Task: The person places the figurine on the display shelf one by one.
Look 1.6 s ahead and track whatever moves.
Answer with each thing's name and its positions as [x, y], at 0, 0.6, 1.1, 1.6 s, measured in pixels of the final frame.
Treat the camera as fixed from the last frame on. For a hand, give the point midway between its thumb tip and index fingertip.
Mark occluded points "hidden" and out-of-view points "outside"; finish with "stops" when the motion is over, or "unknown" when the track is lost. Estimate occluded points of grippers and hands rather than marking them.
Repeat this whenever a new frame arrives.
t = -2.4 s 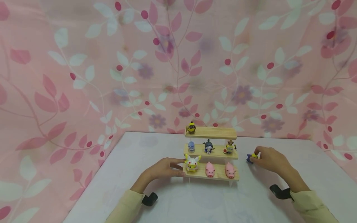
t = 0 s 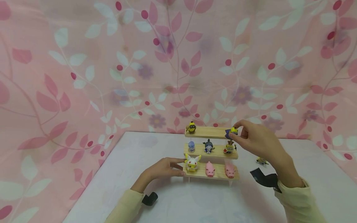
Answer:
yellow figurine with purple cape: [232, 133] [219, 128] [211, 127] [208, 128]
right hand: [232, 135] [218, 130] [210, 127] [206, 128]

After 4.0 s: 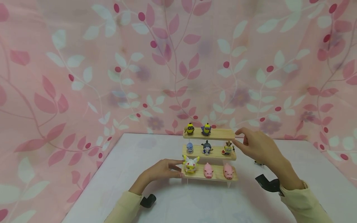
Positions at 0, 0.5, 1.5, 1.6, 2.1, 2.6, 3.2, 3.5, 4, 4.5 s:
yellow figurine with dark-tipped accessory: [259, 162] [259, 162] [259, 162] [259, 162] [259, 162] [261, 160] [261, 160] [261, 159] [262, 153] [261, 149]
right hand: [234, 140] [243, 145] [256, 156] [257, 156] [260, 157] [262, 159] [262, 161] [263, 160] [262, 157] [260, 152]

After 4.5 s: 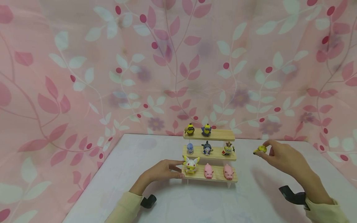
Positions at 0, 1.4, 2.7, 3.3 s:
yellow figurine with dark-tipped accessory: [261, 150] [241, 135] [228, 130] [226, 130]
right hand: [260, 153] [241, 138] [228, 132] [226, 131]

